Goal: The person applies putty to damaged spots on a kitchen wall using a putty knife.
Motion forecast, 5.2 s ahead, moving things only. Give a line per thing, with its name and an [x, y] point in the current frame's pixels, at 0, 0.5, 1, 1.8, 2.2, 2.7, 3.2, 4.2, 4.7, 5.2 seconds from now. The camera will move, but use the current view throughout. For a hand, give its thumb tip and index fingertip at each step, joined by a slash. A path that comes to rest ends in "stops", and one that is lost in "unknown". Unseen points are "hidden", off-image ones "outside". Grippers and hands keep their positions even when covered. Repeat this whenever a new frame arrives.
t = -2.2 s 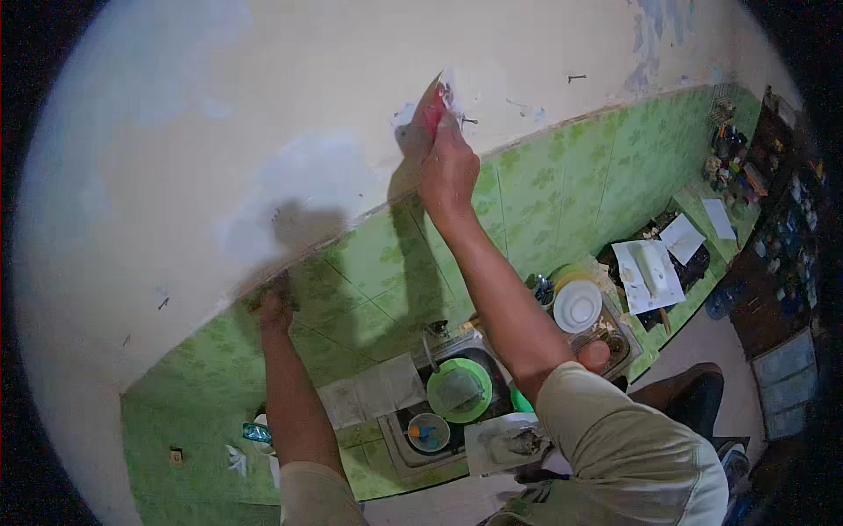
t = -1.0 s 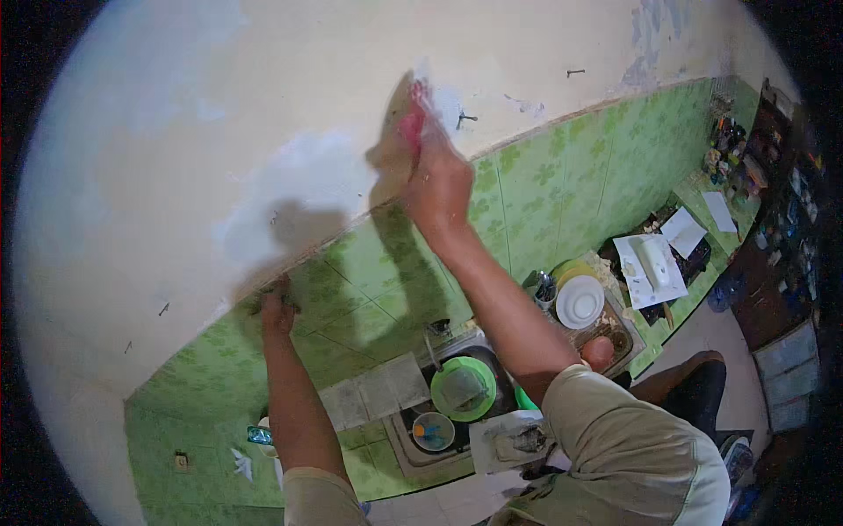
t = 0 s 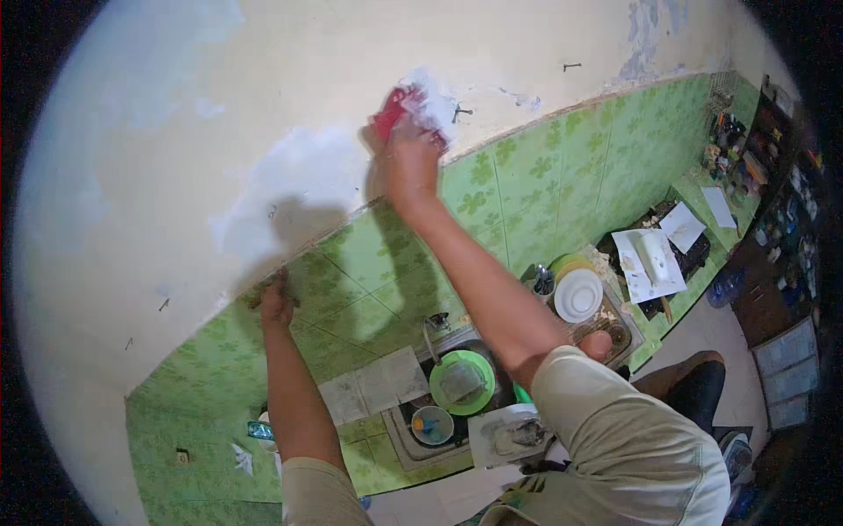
red plastic putty spreader: [411, 113] [402, 134] [380, 150] [423, 107] [423, 153] [468, 169] [411, 121] [370, 165] [418, 113] [401, 119]
left hand: [277, 272]/[284, 263] [293, 264]/[298, 259] [289, 269]/[293, 264] [280, 274]/[288, 270] [288, 276]/[289, 268] [295, 269]/[301, 267] [280, 271]/[288, 268] [289, 267]/[296, 265] [283, 275]/[287, 265] [277, 278]/[283, 273]
right hand: [383, 134]/[400, 121] [395, 152]/[400, 125] [377, 175]/[385, 150] [394, 148]/[411, 122] [438, 172]/[435, 167] [484, 173]/[478, 166] [378, 142]/[405, 117] [362, 193]/[367, 158] [396, 143]/[415, 110] [388, 159]/[405, 118]

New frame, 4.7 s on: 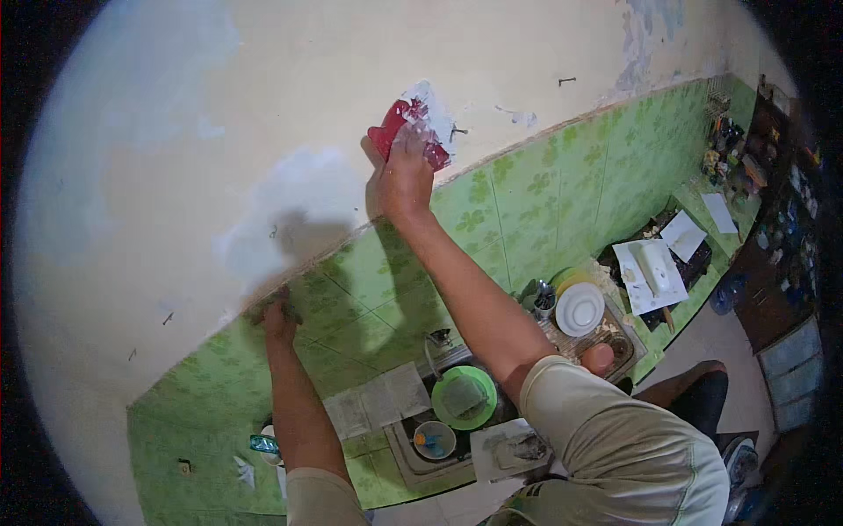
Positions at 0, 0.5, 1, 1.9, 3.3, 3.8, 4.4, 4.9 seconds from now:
red plastic putty spreader: [414, 128] [395, 135] [385, 158] [402, 147] [710, 336] [620, 369] [635, 346] [603, 258]
left hand: [278, 291]/[282, 281] [272, 294]/[278, 289] [278, 293]/[279, 288] [270, 296]/[279, 292] [437, 268]/[429, 261] unknown
right hand: [391, 159]/[410, 125] [383, 178]/[400, 135] [369, 185]/[381, 151] [402, 197]/[413, 150] [727, 327]/[722, 326] [653, 359]/[637, 344] [661, 336]/[655, 322] [618, 287]/[614, 242]

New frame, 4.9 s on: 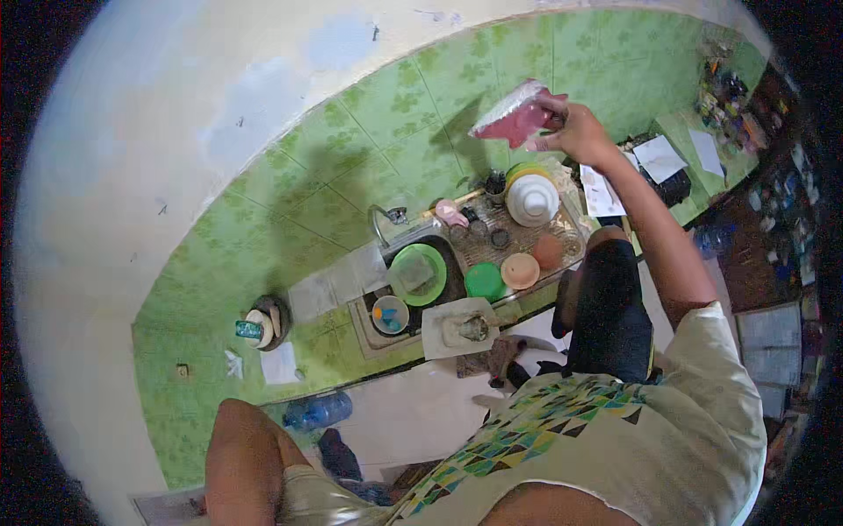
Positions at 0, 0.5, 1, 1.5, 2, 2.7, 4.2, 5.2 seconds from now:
red plastic putty spreader: [519, 116] [458, 20] [446, 23] outside [442, 9] [424, 25] [499, 94] [402, 244]
left hand: [202, 503]/[202, 494] [286, 168]/[294, 163] [358, 110]/[352, 119] [349, 119]/[352, 122] [343, 119]/[346, 121] [351, 118]/[353, 121] [504, 112]/[508, 113] [403, 269]/[403, 266]
right hand: [533, 142]/[534, 106] [487, 10]/[482, 1] [467, 11]/outside outside [449, 20]/[466, 10] [419, 59]/[426, 37] [547, 117]/[535, 98] [466, 73]/[462, 65]

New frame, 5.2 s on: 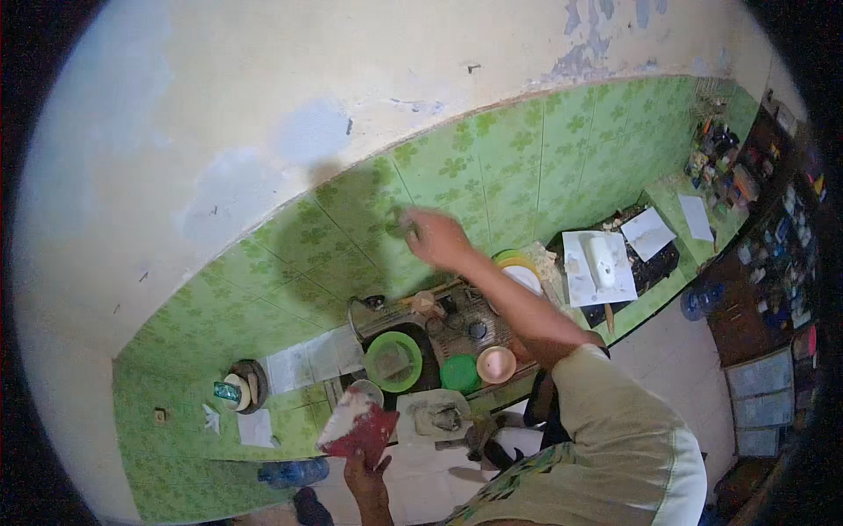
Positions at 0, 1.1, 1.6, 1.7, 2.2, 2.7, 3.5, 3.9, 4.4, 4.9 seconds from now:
red plastic putty spreader: [358, 425] [498, 197] [402, 89] [436, 85] [429, 105] [381, 116] [440, 82] [423, 104] [455, 104] [387, 116]
left hand: [360, 451]/[361, 442] [277, 268]/[266, 273] [264, 272]/[260, 250] [300, 237]/[298, 231] [265, 246]/[267, 238] [278, 250]/[281, 244] [258, 258]/[253, 246] [270, 250]/[271, 245] [286, 248]/[287, 243] [266, 250]/[268, 246]
right hand: [409, 236]/[405, 221] [537, 203]/[523, 193] [385, 115]/[400, 86] [416, 103]/[432, 76] [430, 114]/[439, 95] [386, 147]/[384, 119] [419, 104]/[428, 87] [432, 138]/[432, 114] [452, 128]/[455, 124] [396, 142]/[396, 133]

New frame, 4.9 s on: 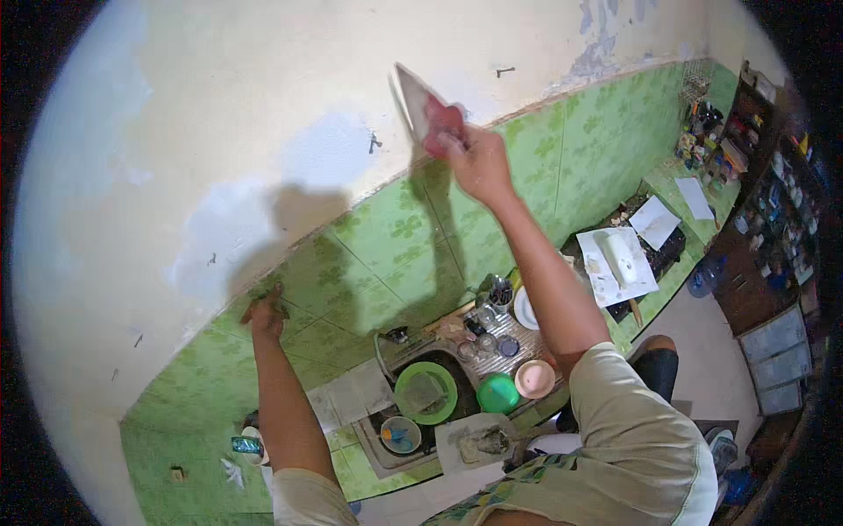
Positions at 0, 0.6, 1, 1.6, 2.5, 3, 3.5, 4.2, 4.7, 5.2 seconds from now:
red plastic putty spreader: [429, 114] [499, 93] [411, 108] [456, 92] [396, 129] [420, 129] [502, 94] [473, 95] [486, 92] [459, 91]
left hand: [273, 286]/[274, 283] [283, 288]/[281, 283] [268, 293]/[261, 283] [272, 282]/[278, 274] [263, 299]/[257, 288] [286, 286]/[281, 280] [274, 291]/[271, 282] [278, 285]/[276, 282] [301, 278]/[301, 273] [287, 285]/[288, 281]
right hand: [442, 143]/[440, 134] [494, 114]/[498, 97] [403, 153]/[414, 117] [439, 127]/[444, 105] [416, 166]/[411, 153] [434, 163]/[436, 158] [511, 106]/[511, 108] [477, 115]/[469, 100] [489, 116]/[482, 106] [439, 119]/[456, 125]

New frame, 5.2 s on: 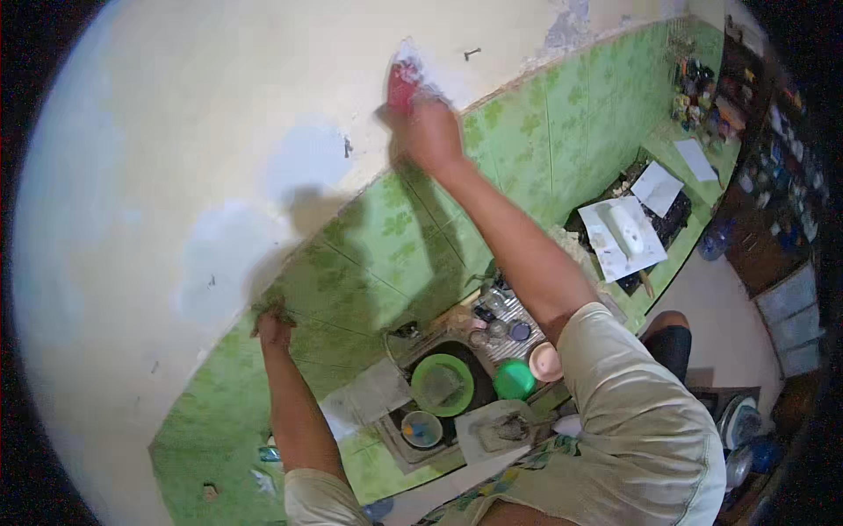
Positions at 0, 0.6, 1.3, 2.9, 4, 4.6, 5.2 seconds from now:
red plastic putty spreader: [410, 82] [340, 132] [394, 114] [599, 296] [582, 329] [575, 377] [575, 372]
metal putty knife with wooden handle: [522, 429] [522, 429] [522, 429] [559, 403] [544, 421] stops
left hand: [275, 302]/[276, 298] [257, 311]/[254, 305] [258, 306]/[260, 301] [573, 381]/[577, 378] [582, 424]/[568, 428] [537, 447]/[522, 439] [534, 451]/[520, 442]
right hand: [393, 114]/[412, 116] [362, 156]/[370, 140] [412, 140]/[414, 133] [609, 295]/[605, 289] [585, 321]/[577, 315] [578, 356]/[562, 357] [581, 347]/[560, 352]

